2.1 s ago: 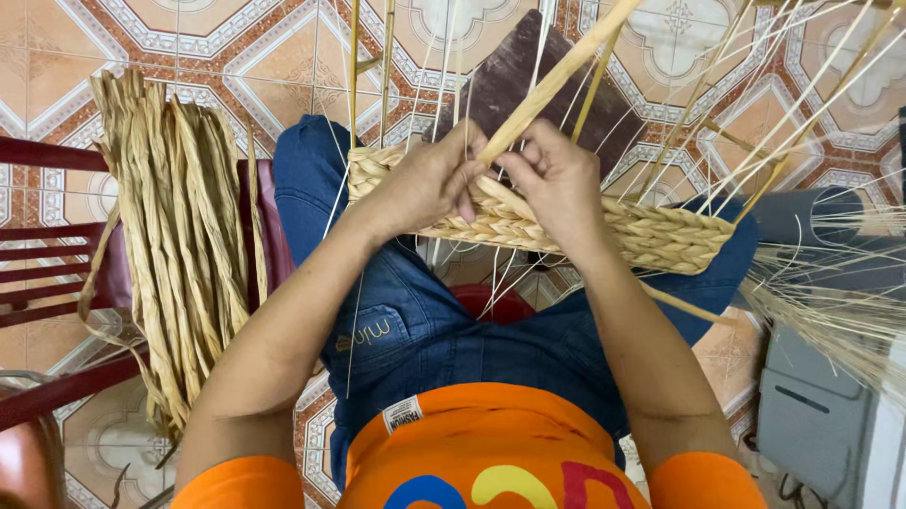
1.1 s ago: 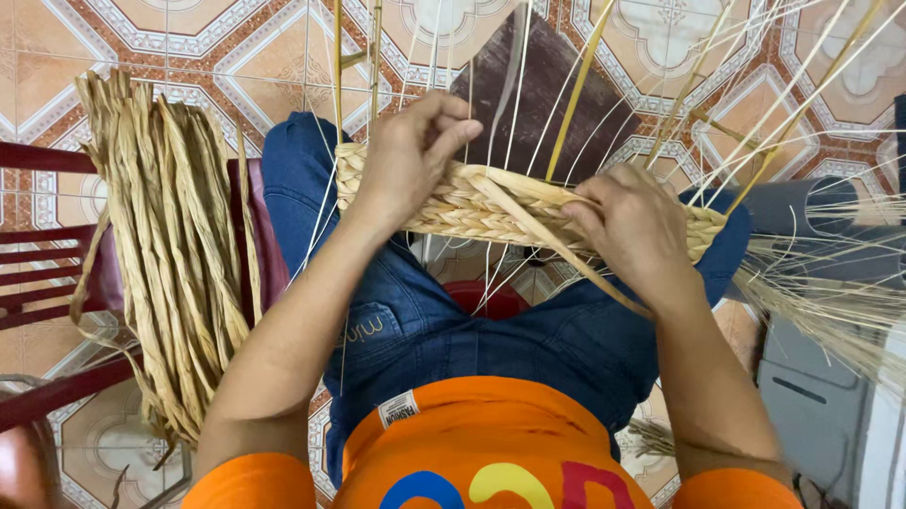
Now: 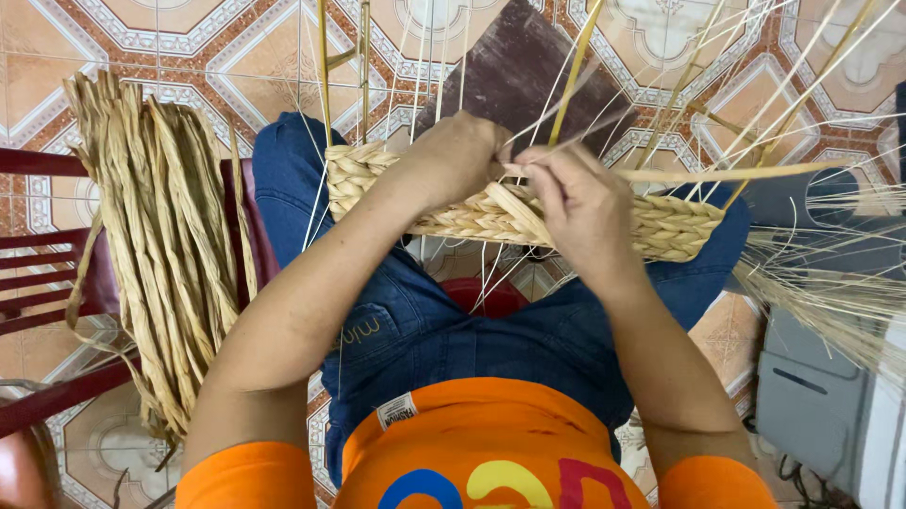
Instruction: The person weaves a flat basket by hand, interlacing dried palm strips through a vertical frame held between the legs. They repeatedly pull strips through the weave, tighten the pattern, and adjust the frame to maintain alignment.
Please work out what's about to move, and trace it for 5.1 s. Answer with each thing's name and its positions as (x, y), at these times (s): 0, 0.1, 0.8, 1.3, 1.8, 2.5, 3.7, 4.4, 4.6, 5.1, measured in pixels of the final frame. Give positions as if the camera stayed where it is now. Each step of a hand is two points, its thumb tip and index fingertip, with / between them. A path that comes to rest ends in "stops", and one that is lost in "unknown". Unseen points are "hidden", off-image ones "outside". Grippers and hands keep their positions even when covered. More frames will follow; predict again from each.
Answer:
dried palm strip: (524, 215) (524, 215) (549, 235) (635, 113) (590, 214) (589, 211) (589, 211) (621, 244) (659, 193) (709, 125)
dried palm strip: (679, 175) (704, 220) (619, 207) (619, 207) (619, 207) (566, 224) (559, 86) (656, 210) stops
left hand: (501, 165)/(501, 163) (500, 168)/(504, 168) (508, 181)/(513, 143) (508, 165)/(500, 162) (527, 174)/(528, 173) (516, 157)/(515, 142) (534, 171)/(531, 172) (539, 205)/(558, 162) (552, 194)/(554, 175) (542, 169)/(541, 164)
right hand: (535, 172)/(533, 163) (555, 186)/(569, 165) (540, 236)/(549, 227) (535, 154)/(530, 147) (597, 185)/(600, 154) (587, 247)/(601, 230) (558, 145)/(568, 103) (613, 244)/(595, 237) (667, 214)/(662, 196) (615, 159)/(607, 154)

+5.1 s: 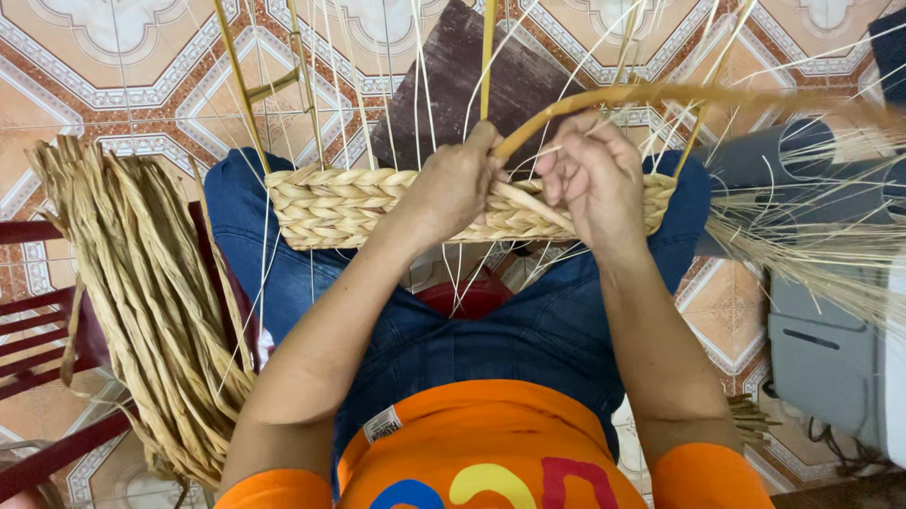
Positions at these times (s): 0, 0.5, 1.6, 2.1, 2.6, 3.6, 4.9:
dried palm strip: (637, 95) (575, 178) (573, 229) (573, 229) (573, 229) (612, 100) (575, 198)
dried palm strip: (545, 212) (545, 212) (618, 130) (617, 147) (569, 182) (581, 214) (565, 207)
left hand: (494, 161)/(494, 156) (522, 160)/(528, 156) (524, 161)/(517, 159) (520, 174)/(522, 172) (523, 149)/(530, 143) (538, 164)/(531, 166) (557, 171)/(556, 178)
right hand: (560, 142)/(551, 138) (589, 193)/(596, 178) (550, 179)/(544, 162) (603, 178)/(621, 124) (588, 182)/(600, 183) (591, 156)/(585, 153) (572, 216)/(581, 193)

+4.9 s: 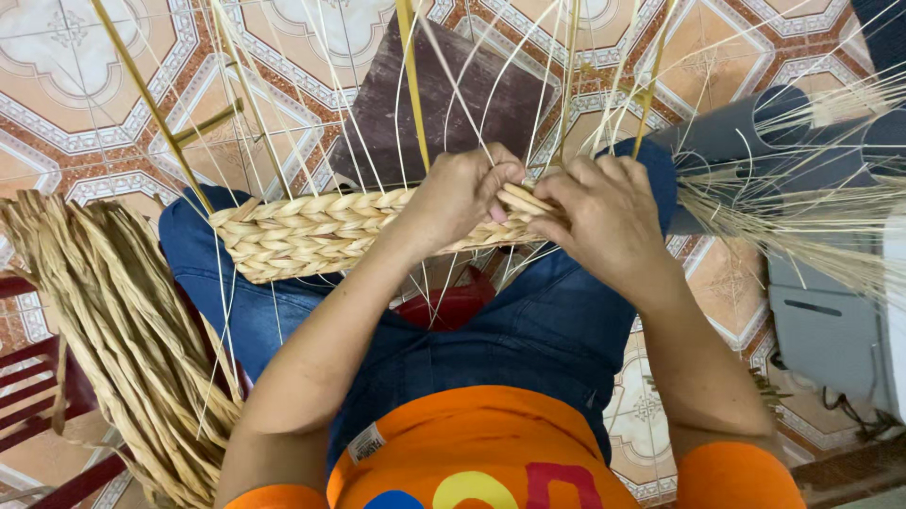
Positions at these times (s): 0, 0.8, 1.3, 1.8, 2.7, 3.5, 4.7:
dried palm strip: (535, 198) (526, 205) (526, 205) (562, 207) (576, 166) (636, 155) (594, 236)
dried palm strip: (527, 208) (562, 117) (559, 187) (591, 165) (591, 165) (591, 165) (561, 100)
left hand: (516, 171)/(518, 178) (515, 172)/(512, 174) (523, 165)/(531, 170) (509, 169)/(504, 139) (549, 183)/(536, 177) (543, 172)/(551, 164) (548, 164)/(549, 164)
right hand: (537, 215)/(543, 191) (535, 170)/(529, 165) (571, 192)/(589, 186) (579, 225)/(583, 212) (608, 181)/(605, 170) (590, 171)/(594, 153) (563, 166)/(562, 159)

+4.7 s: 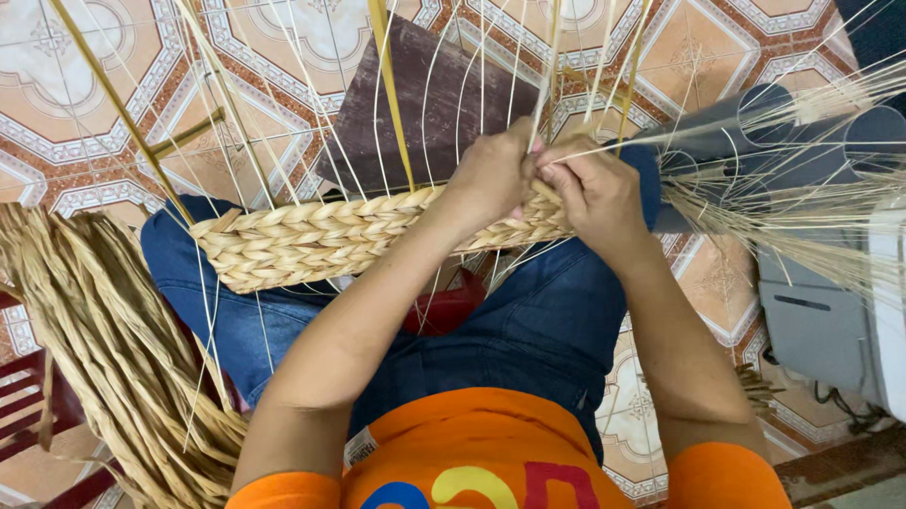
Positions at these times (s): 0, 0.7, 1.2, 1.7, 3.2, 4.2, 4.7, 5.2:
woven basket on wire frame: (406, 230) (404, 226) (380, 251) (380, 251) (380, 251) (380, 251) (377, 262) (372, 259)
dried palm strip: (545, 92) (573, 167) (546, 186) (546, 186) (546, 186) (546, 186) (525, 197) hidden
long dried palm strip: hidden hidden hidden hidden (733, 231) (735, 296) (557, 204) (519, 197)
left hand: (536, 157)/(537, 157) (484, 152)/(490, 110) (1, 347)/outside (118, 321)/(108, 337) (411, 308)/(418, 290) (432, 265)/(439, 249) (493, 220)/(492, 201) (504, 208)/(498, 206)
right hand: (550, 159)/(549, 151) (622, 167)/(626, 171) unknown

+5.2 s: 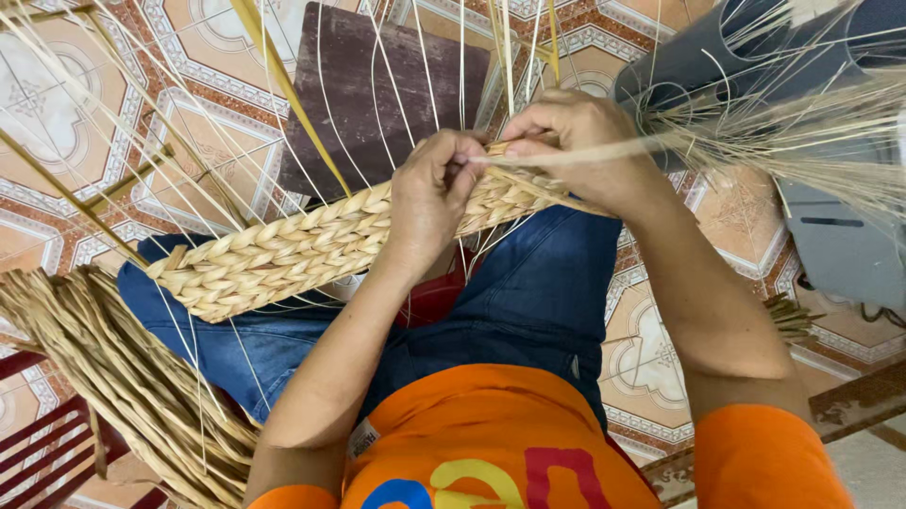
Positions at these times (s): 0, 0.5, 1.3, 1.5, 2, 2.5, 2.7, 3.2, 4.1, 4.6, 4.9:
long dried palm strip: (503, 147) (511, 133) (525, 109) (501, 109) (555, 141) (580, 139) hidden hidden (649, 87) (734, 197) (749, 193)
left hand: (488, 161)/(481, 159) (501, 171)/(488, 164) (505, 155)/(498, 155) (500, 153)/(501, 147) (514, 141)/(520, 133) (510, 161)/(517, 123) (523, 159)/(535, 145) (525, 152)/(521, 145) (528, 122)/(516, 107) (531, 146)/(540, 136) (542, 144)/(549, 141)
right hand: (508, 146)/(509, 134) (502, 161)/(507, 147) (528, 138)/(519, 120) (521, 128)/(521, 123) (570, 143)/(588, 130) (565, 163)/(571, 152) (576, 154)/(578, 145) (560, 149)/(562, 143) (715, 124)/(697, 138) (589, 146)/(592, 123) (617, 129)/(637, 119)

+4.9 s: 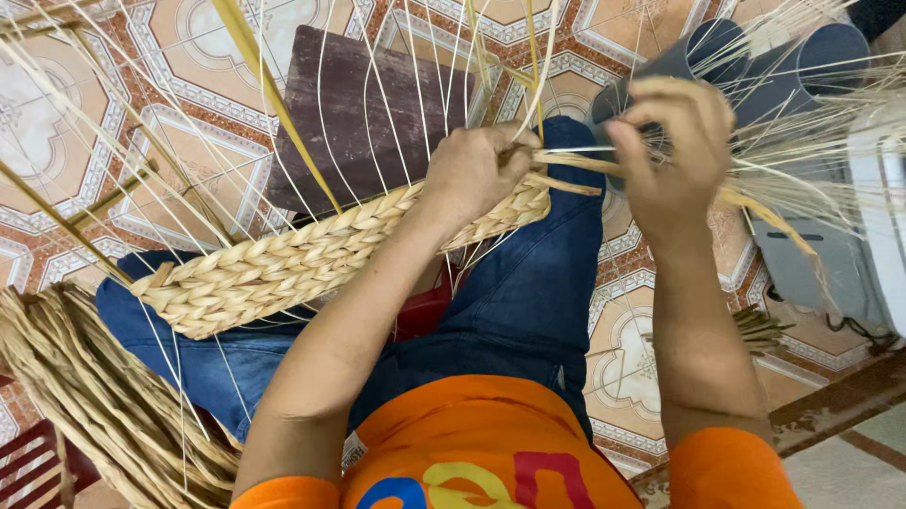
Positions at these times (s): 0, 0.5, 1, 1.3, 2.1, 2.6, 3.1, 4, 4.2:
woven basket on wire frame: (347, 250) (346, 246) (344, 244) (344, 246) (346, 242) (360, 237) (386, 198) stops
long dried palm strip: (729, 195) (706, 218) (714, 201) (681, 241) (681, 241) (681, 241) (568, 171) (542, 190) (545, 209)
left hand: (531, 150)/(538, 148) (520, 124)/(523, 139) (481, 121)/(462, 107) (521, 140)/(510, 123) (531, 124)/(515, 126) (518, 123)/(526, 109) outside (88, 362)/(80, 367) (28, 374)/(23, 367)
right hand: (602, 135)/(621, 125) (543, 152)/(554, 149) (566, 144)/(571, 142) (567, 190)/(573, 170) (546, 112)/(535, 98) (576, 118)/(573, 115) (625, 193)/(612, 181) (585, 188)/(575, 171) (577, 179)/(568, 166)

